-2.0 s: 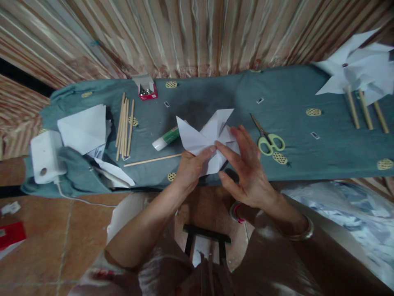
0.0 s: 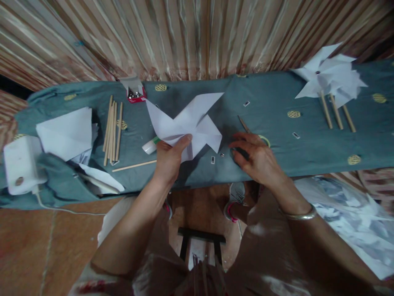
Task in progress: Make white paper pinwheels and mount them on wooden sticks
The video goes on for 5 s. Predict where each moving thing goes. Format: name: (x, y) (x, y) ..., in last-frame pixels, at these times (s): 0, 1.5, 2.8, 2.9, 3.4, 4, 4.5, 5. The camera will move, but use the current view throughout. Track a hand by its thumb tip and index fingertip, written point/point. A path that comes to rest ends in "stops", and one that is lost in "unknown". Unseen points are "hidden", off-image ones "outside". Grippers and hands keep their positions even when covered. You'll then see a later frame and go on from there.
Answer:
white paper pinwheel: (188, 132) (197, 135) (204, 142) (205, 142) (205, 142) (207, 145) stops
silver thumbtack: (222, 155) (231, 149) (209, 147) (209, 147) (211, 148) (212, 150) (211, 149) (210, 146)
left hand: (193, 133)/(187, 123) (201, 138)/(198, 137) (209, 147)/(207, 144) (210, 147)/(207, 144) (211, 150)/(210, 145) (212, 150)/(209, 143) (212, 150)/(208, 145) (210, 147)/(207, 146)
right hand: (233, 153)/(226, 151) (233, 152)/(228, 152) (213, 150)/(211, 149) (213, 150)/(211, 149) (213, 149)/(210, 149) (211, 150)/(220, 123) stops

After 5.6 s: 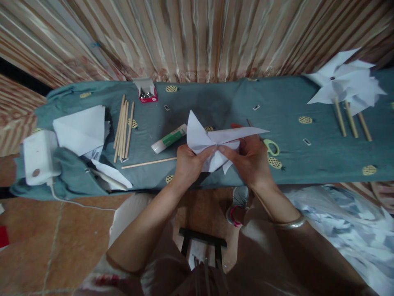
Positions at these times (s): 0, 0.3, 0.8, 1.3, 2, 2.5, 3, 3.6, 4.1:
white paper pinwheel: (217, 146) (216, 146) (216, 145) (217, 145) (216, 146) (234, 145) (257, 152) (222, 187) (228, 190)
wooden stick: (152, 162) (152, 162) (152, 162) (152, 162) (152, 162) (152, 162) (149, 164) (199, 152) (216, 159)
silver thumbtack: (218, 146) (216, 147) (216, 147) (218, 147) (217, 150) (236, 146) (260, 154) hidden hidden
left hand: (219, 146)/(215, 143) (217, 147)/(213, 143) (218, 147)/(214, 142) (220, 150)/(215, 144) (218, 152)/(214, 146) (202, 134)/(210, 143) (188, 158)/(192, 153) (199, 155)/(200, 156) (216, 163)/(217, 163)
right hand: (219, 147)/(230, 128) (217, 147)/(227, 130) (218, 147)/(226, 130) (218, 148)/(227, 134) (216, 150)/(222, 140) (235, 147)/(241, 138) (256, 155)/(262, 147) (227, 181)/(224, 181) (224, 184)/(221, 175)

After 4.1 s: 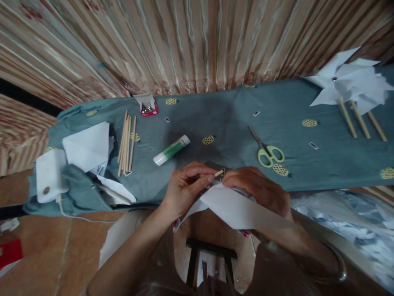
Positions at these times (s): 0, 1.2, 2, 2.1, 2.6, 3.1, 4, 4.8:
white paper pinwheel: (231, 206) (233, 201) (219, 180) (217, 176) (220, 185) (214, 176) stops
wooden stick: (216, 175) (221, 176) (208, 221) (206, 227) (199, 252) (196, 234) (199, 226) (198, 222)
silver thumbtack: hidden hidden hidden hidden (221, 182) (215, 173) stops
left hand: (217, 176)/(219, 176) (222, 179)/(222, 178) (216, 180)/(215, 182) (212, 180)/(211, 186) (223, 213)/(222, 216) (217, 201)/(220, 199) (217, 201)/(220, 207) (216, 201)/(220, 207)
right hand: (226, 199)/(222, 190) (229, 196)/(227, 185) (219, 178)/(216, 170) (220, 175)/(217, 169) (221, 187)/(224, 182) (217, 174)/(218, 170) (219, 172)/(214, 171) (218, 173)/(212, 170)

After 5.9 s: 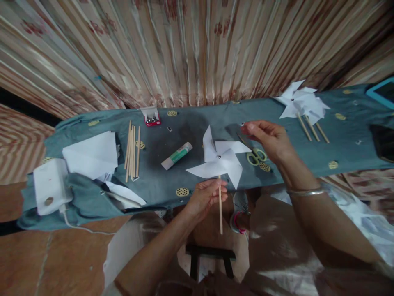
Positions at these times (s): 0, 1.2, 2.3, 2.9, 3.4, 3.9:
white paper pinwheel: (219, 157) (214, 122) (220, 121) (222, 124) (218, 121) (218, 119)
wooden stick: (220, 198) (218, 156) (221, 160) (221, 159) (218, 154) (218, 156)
silver thumbtack: (219, 156) (214, 121) (220, 121) (223, 123) (218, 120) (217, 119)
left hand: (225, 179)/(227, 185) (221, 150)/(220, 151) (227, 155)/(222, 154) (228, 157)/(223, 154) (224, 154)/(220, 152) (224, 154)/(221, 152)
right hand: (245, 127)/(244, 130) (214, 171)/(221, 175) (235, 133)/(233, 139) (251, 125)/(252, 125) (235, 136)/(236, 135) (225, 148)/(225, 149)

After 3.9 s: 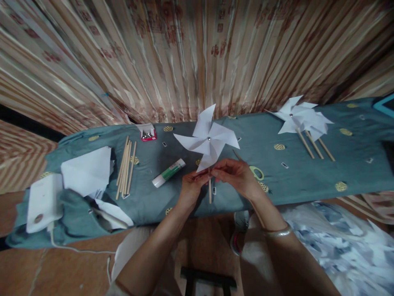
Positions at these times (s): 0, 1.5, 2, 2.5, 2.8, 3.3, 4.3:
wooden stick: (210, 176) (204, 175) (204, 174) (206, 185) (206, 186) (211, 182) (208, 178)
right hand: (213, 171)/(216, 171) (221, 161)/(226, 164) (216, 165)/(220, 170) (208, 170)/(211, 173) (207, 170)/(210, 179) (251, 145)/(252, 142) (234, 155)/(236, 158)

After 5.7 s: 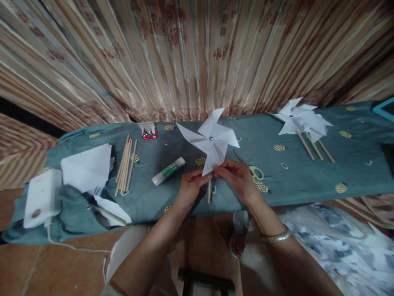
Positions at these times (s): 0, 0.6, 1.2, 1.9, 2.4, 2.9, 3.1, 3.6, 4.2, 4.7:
white paper pinwheel: (212, 139) (207, 131) (278, 107) (285, 116) (270, 123) stops
wooden stick: (210, 181) (211, 169) (282, 133) (290, 140) (278, 147) stops
silver thumbtack: (212, 138) (208, 129) (276, 106) (285, 115) (271, 122) stops
left hand: (217, 174)/(213, 175) (214, 169)/(211, 165) (220, 175)/(216, 169) (219, 179)/(217, 174) (175, 268)/(178, 257) (87, 259)/(76, 266) (91, 186)/(94, 191) (104, 184)/(109, 180) (100, 179)/(99, 179) (79, 175)/(82, 178)
right hand: (212, 167)/(217, 173) (205, 181)/(214, 190) (276, 148)/(279, 154) (290, 147)/(300, 150) (197, 204)/(200, 210) (182, 217)/(184, 218) (188, 214)/(189, 213) (194, 217)/(194, 216) (199, 220)/(198, 218) (202, 220)/(199, 219)

